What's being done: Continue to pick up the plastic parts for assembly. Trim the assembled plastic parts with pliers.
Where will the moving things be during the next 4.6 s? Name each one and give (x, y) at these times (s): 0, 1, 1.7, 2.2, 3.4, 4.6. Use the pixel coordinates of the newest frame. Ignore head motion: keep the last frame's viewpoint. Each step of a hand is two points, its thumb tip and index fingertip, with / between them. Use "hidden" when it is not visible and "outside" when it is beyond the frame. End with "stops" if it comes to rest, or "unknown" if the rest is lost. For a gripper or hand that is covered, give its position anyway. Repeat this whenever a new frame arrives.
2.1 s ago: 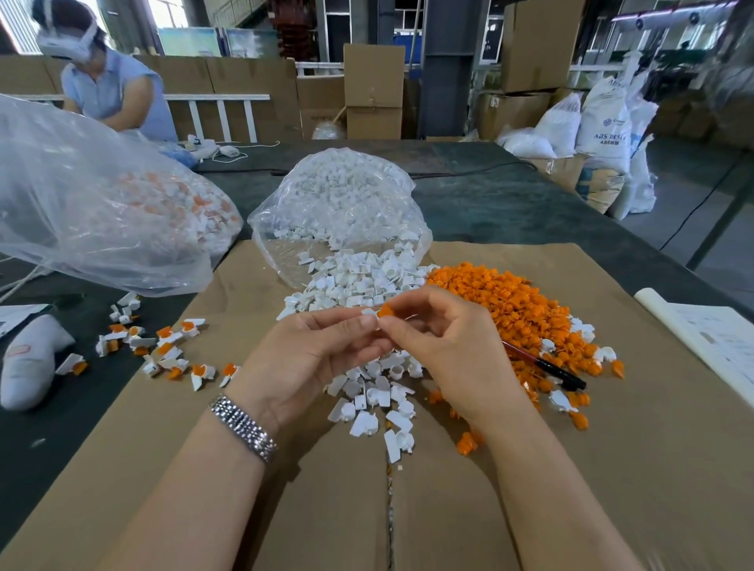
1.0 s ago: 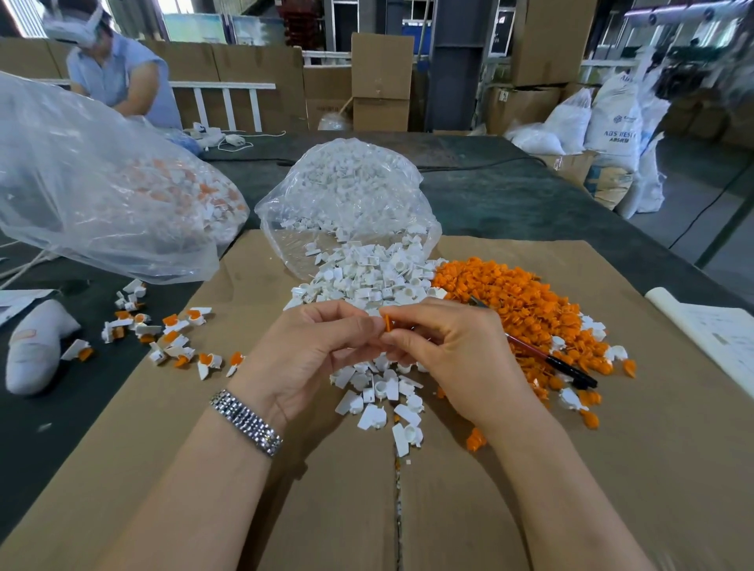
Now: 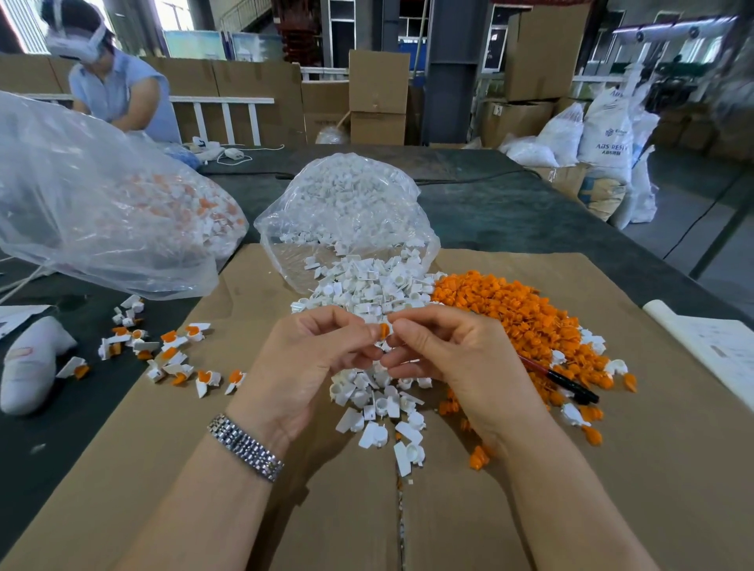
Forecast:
pliers with red and black handles: (538, 367) (538, 367) (499, 361) (441, 350) (380, 377) (492, 335)
small white plastic part: (381, 339) (384, 337) (371, 338) (354, 315) (356, 327) hidden
small orange plastic part: (384, 331) (393, 330) (378, 334) (360, 311) (362, 325) hidden
left hand: (382, 332)/(374, 337) (381, 330)/(386, 336) (375, 342)/(369, 344) (356, 316)/(359, 320) (359, 333)/(357, 342) (302, 326)/(306, 312)
right hand: (402, 327)/(392, 317) (403, 327)/(398, 331) (478, 372)/(516, 371) (435, 370)/(425, 375) (372, 366)/(398, 405) (465, 327)/(477, 311)

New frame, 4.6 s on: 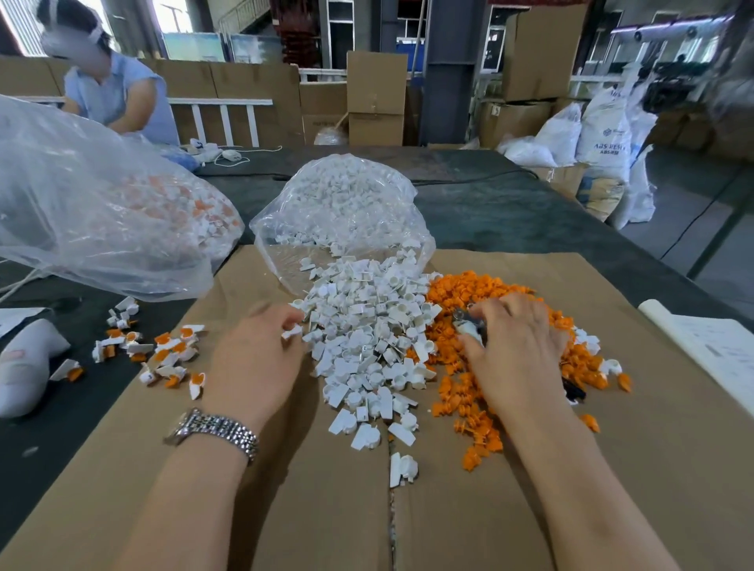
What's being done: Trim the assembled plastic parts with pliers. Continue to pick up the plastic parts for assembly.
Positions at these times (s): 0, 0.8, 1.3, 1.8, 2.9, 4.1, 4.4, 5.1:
pliers with red and black handles: (478, 336) (545, 366) stops
small white plastic part: (291, 332) (352, 325) (363, 329) (380, 350) (378, 336) (380, 335) (387, 335) (380, 335)
left hand: (295, 328)/(299, 314) (347, 335)/(347, 320) (366, 346)/(368, 321) (380, 363)/(379, 321) (384, 341)/(390, 321) (387, 345)/(378, 341) (388, 336)/(390, 344) (386, 337)/(368, 358)
right hand: (459, 328)/(471, 312) (452, 351)/(447, 353) (445, 310)/(434, 308) (392, 335)/(392, 331) (390, 346)/(385, 323) (394, 338)/(388, 328) (400, 332)/(393, 326) (399, 337)/(390, 331)

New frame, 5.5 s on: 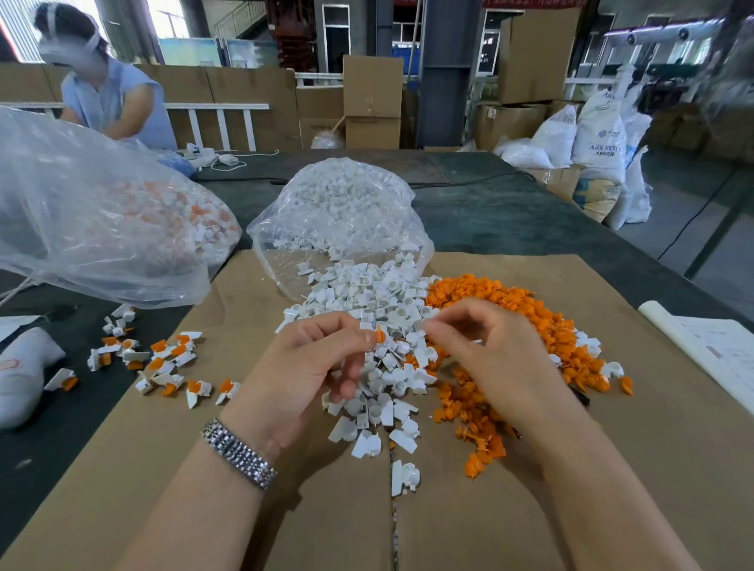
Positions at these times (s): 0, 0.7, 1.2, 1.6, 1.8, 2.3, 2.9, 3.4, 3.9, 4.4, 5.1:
pliers with red and black handles: (577, 397) (488, 325) (393, 375) (382, 369) (377, 370) (387, 376) (491, 329) (549, 349) stops
small white plastic part: (371, 334) (351, 318) (343, 311) (346, 315) (346, 316) (342, 315) (319, 334) (204, 314) stops
small orange plastic part: (379, 336) (358, 316) (349, 308) (351, 313) (351, 313) (349, 309) (325, 332) (208, 310) stops
small white plastic part: hidden hidden hidden hidden hidden hidden hidden hidden hidden (342, 349) (370, 333)
left hand: (382, 339)/(357, 360) (358, 321)/(342, 341) (348, 313)/(341, 330) (350, 318)/(339, 334) (350, 319)/(342, 336) (338, 307)/(345, 327) (317, 318)/(316, 335) (300, 348)/(310, 341) (330, 375)/(347, 353) (341, 349)/(347, 338) (369, 348)/(375, 328)
right hand: (423, 328)/(429, 328) (481, 332)/(479, 342) (402, 382)/(399, 385) (360, 362)/(378, 385) (358, 355)/(378, 389) (394, 327)/(393, 392) (469, 336)/(506, 316) (449, 338)/(440, 328) (439, 338)/(436, 331) (442, 326)/(436, 324) (412, 301)/(407, 305)

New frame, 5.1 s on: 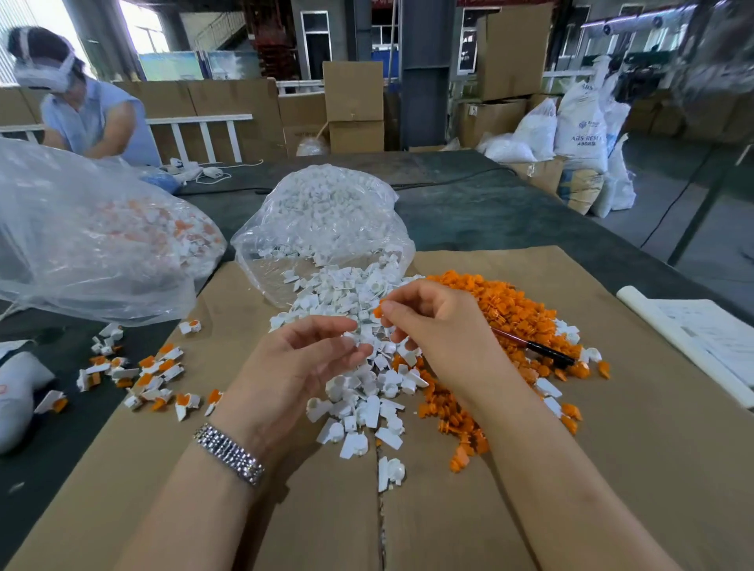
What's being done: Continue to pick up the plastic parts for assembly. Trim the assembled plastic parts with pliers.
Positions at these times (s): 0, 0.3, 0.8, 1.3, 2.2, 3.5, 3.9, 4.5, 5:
pliers with red and black handles: (516, 340) (516, 340) (516, 340) (516, 340) (516, 340) (516, 340) (516, 340) (476, 333) (405, 345)
small white plastic part: (350, 336) (354, 323) (354, 326) (356, 332) (351, 332) (350, 341) (347, 346) (335, 336) (322, 317)
small orange plastic part: (378, 312) (366, 323) (365, 328) (363, 327) (363, 335) (360, 337) (357, 347) (343, 333) (329, 314)
left hand: (350, 350)/(355, 330) (350, 342)/(352, 317) (367, 339)/(359, 314) (362, 348)/(355, 331) (357, 334)/(364, 334) (354, 338)/(355, 348) (354, 344)/(347, 365) (342, 337)/(336, 354) (332, 316)/(328, 331)
right hand: (388, 302)/(384, 306) (375, 311)/(369, 315) (368, 321)/(364, 323) (368, 322)/(368, 324) (365, 342)/(352, 324) (364, 348)/(359, 324) (357, 359)/(351, 337) (464, 346)/(500, 340) (397, 361)/(392, 371)

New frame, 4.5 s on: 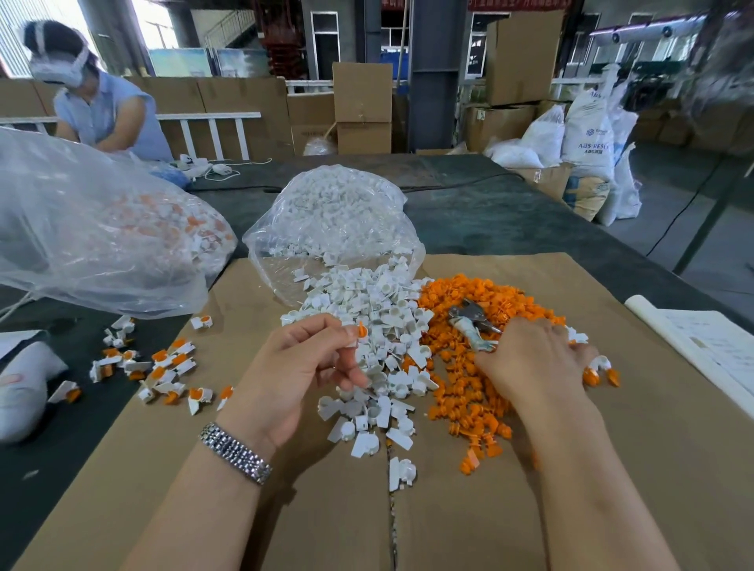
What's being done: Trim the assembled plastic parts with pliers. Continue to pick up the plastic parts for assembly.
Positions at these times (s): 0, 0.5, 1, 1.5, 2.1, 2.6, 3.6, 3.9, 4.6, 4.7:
pliers with red and black handles: (490, 337) (429, 345) (392, 377) (386, 369) (472, 316) (488, 323) (514, 339) stops
small white plastic part: (353, 334) (341, 316) (339, 317) (337, 321) (321, 330) (203, 367) stops
small orange plastic part: (362, 332) (348, 313) (346, 314) (344, 320) (328, 327) (204, 362) stops
small white plastic part: hidden hidden hidden hidden hidden hidden hidden (343, 353) (376, 336) (372, 335)
left hand: (359, 336)/(353, 353) (350, 316)/(344, 330) (341, 315)/(331, 337) (341, 321)/(332, 345) (312, 315)/(319, 345) (333, 351)/(339, 347) (359, 364)/(356, 362) (343, 346)/(344, 348) (370, 341)/(385, 329) (369, 339)/(382, 325)
right hand: (476, 349)/(511, 344) (413, 362)/(407, 372) (376, 375)/(378, 405) (366, 368)/(379, 401) (449, 316)/(476, 322) (462, 335)/(494, 309) (414, 323)/(433, 330) (411, 320)/(420, 330) (399, 319)/(391, 310) (394, 324)/(392, 317)

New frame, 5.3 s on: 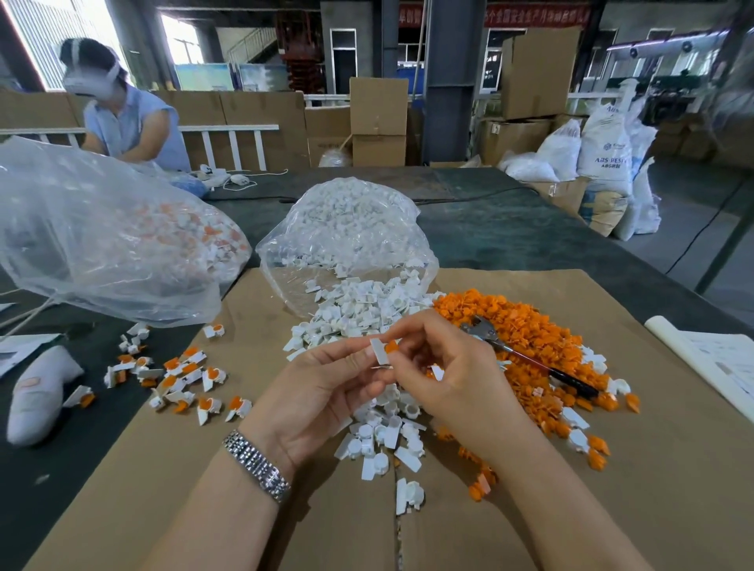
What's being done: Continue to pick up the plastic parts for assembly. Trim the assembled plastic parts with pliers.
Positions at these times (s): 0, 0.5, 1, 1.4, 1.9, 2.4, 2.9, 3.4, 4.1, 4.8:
pliers with red and black handles: (524, 358) (524, 358) (524, 358) (524, 358) (524, 358) (524, 358) (524, 358) (524, 358) (505, 359) (418, 377)
small white plastic part: (379, 352) (381, 347) (380, 362) (375, 354) (378, 351) (376, 355) (377, 349) (380, 361) (366, 356) (344, 332)
small orange plastic part: (391, 347) (392, 346) (390, 352) (386, 358) (386, 354) (385, 352) (387, 353) (389, 357) (373, 351) (351, 330)
left hand: (376, 356)/(391, 343) (382, 346)/(396, 342) (378, 352)/(392, 343) (384, 364)/(391, 353) (382, 355)/(383, 344) (381, 350)/(382, 353) (386, 357)/(385, 355) (379, 358)/(384, 358) (370, 356)/(367, 356) (347, 331)/(346, 331)
right hand: (389, 356)/(388, 341) (393, 358)/(393, 347) (391, 363)/(388, 343) (388, 367)/(381, 349) (393, 352)/(391, 348) (387, 356)/(382, 336) (391, 359)/(385, 343) (398, 352)/(392, 346) (480, 372)/(521, 358) (424, 390)/(408, 389)

